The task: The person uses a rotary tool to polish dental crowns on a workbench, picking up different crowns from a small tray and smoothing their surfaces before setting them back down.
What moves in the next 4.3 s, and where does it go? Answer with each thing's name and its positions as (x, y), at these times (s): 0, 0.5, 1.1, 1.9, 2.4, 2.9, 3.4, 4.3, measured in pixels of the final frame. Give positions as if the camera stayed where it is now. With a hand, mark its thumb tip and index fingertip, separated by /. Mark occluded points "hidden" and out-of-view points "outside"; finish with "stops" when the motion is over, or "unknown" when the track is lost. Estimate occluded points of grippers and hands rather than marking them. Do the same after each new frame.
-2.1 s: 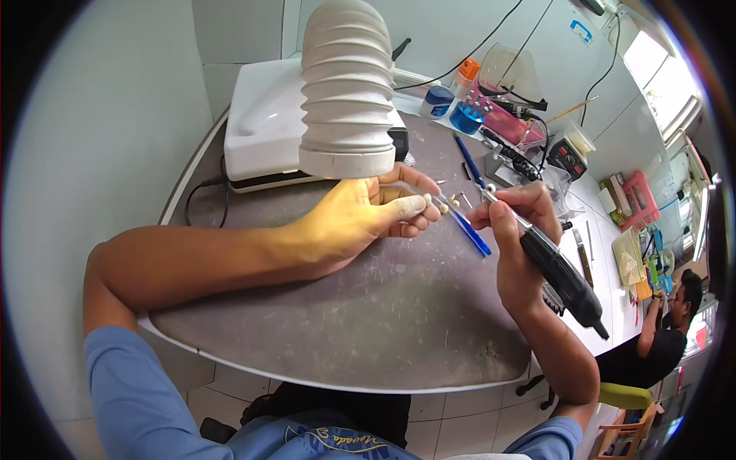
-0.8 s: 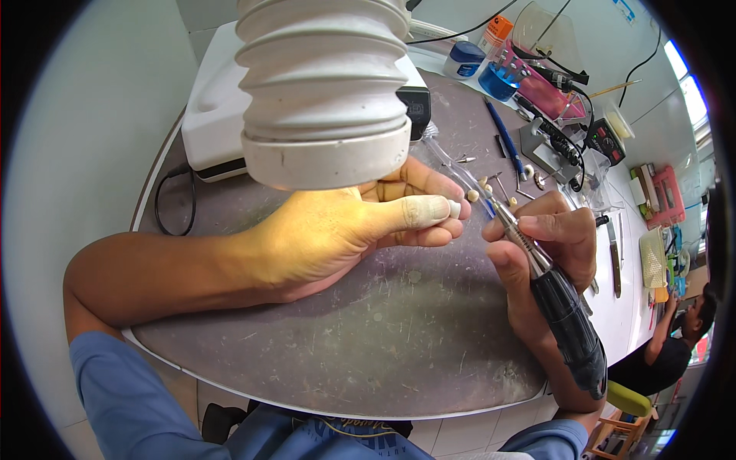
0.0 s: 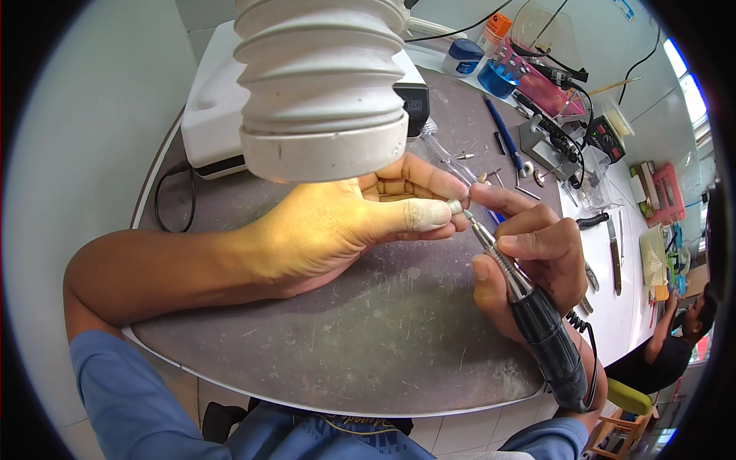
black and silver rotary handpiece: (536, 314) (530, 314) (534, 315) (529, 311) (531, 312) (533, 312) (527, 307) (519, 313)

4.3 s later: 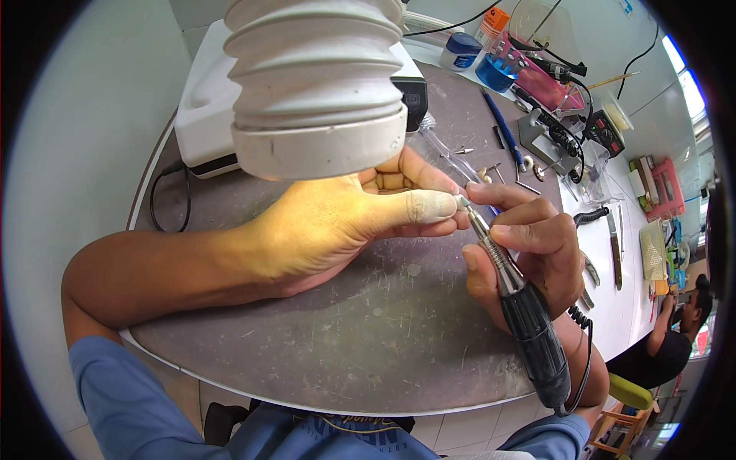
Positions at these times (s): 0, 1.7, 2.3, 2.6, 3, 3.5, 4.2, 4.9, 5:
black and silver rotary handpiece: (522, 310) (524, 305) (521, 307) (524, 303) (530, 296) (527, 302) (530, 304) (522, 310) (524, 302)
left hand: (445, 200)/(451, 193) (448, 195)/(467, 193) (446, 197)/(464, 192) (449, 200)/(465, 189) (445, 195)/(463, 187) (447, 192)/(466, 194) (450, 201)/(448, 188) (452, 204)/(441, 199) (447, 205)/(437, 200)

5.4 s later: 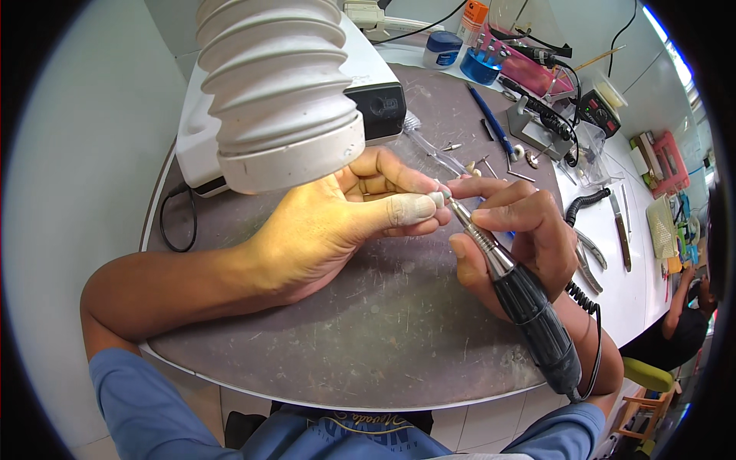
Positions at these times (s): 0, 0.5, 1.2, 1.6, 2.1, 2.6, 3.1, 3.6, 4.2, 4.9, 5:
right hand: (461, 234)/(488, 211) (454, 236)/(479, 211) (459, 228)/(487, 203) (458, 231)/(486, 206) (450, 234)/(474, 214) (452, 237)/(478, 215) (452, 231)/(477, 209) (452, 233)/(476, 212) (453, 238)/(476, 214) (459, 233)/(482, 209) (458, 238)/(484, 212)

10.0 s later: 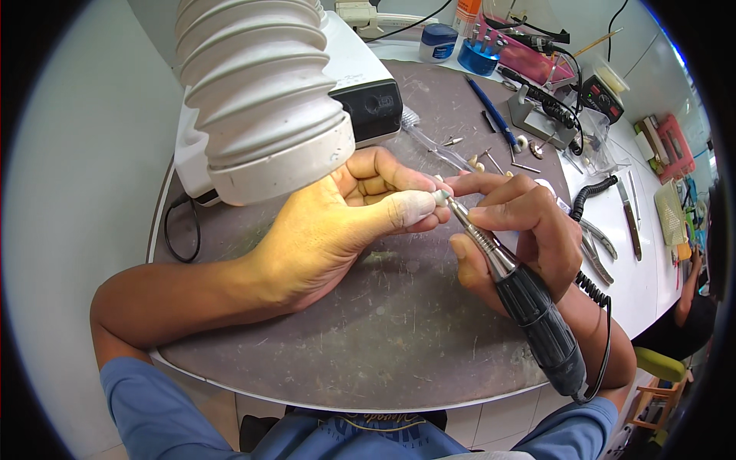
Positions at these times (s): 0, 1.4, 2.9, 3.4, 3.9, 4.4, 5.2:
black and silver rotary handpiece: (520, 291) (525, 302) (521, 304) (522, 304) (520, 301) (517, 300) (514, 329)
left hand: (425, 197)/(426, 190) (427, 197)/(440, 190) (426, 197)/(426, 197) (425, 192)/(424, 198) (423, 189)/(420, 197) (421, 188)/(414, 198) (423, 201)/(445, 179)
right hand: (454, 230)/(480, 213) (455, 242)/(483, 215) (460, 245)/(484, 215) (458, 249)/(485, 217) (460, 241)/(483, 216) (460, 237)/(482, 212) (443, 261)/(469, 252)

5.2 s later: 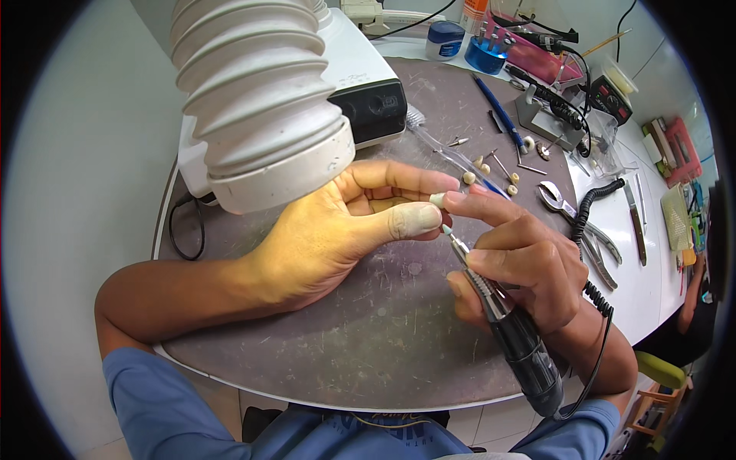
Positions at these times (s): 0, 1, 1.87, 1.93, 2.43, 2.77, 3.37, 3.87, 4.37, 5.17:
black and silver rotary handpiece: (515, 333) (521, 313) (523, 317) (519, 315) (521, 313) (523, 312) (520, 312) (525, 308) (554, 269) (532, 305)
small white dental crown: (437, 200) (443, 214) (443, 214) (441, 212) (440, 211) (443, 211) (438, 210) (443, 207) (437, 199) (446, 209)
left hand: (429, 204)/(451, 182) (430, 214)/(428, 204) (428, 211)/(426, 204) (428, 211)/(425, 205) (428, 208)/(423, 204) (427, 206)/(421, 203) (425, 203)/(419, 201) (426, 205)/(428, 194) (427, 202)/(435, 182) (428, 210)/(437, 197)
right hand: (448, 264)/(474, 255) (459, 255)/(487, 228) (459, 249)/(487, 233) (457, 246)/(486, 234) (456, 246)/(484, 234) (462, 248)/(491, 226) (463, 247)/(489, 228) (462, 246)/(490, 224) (486, 216)/(511, 190) (466, 247)/(494, 222)

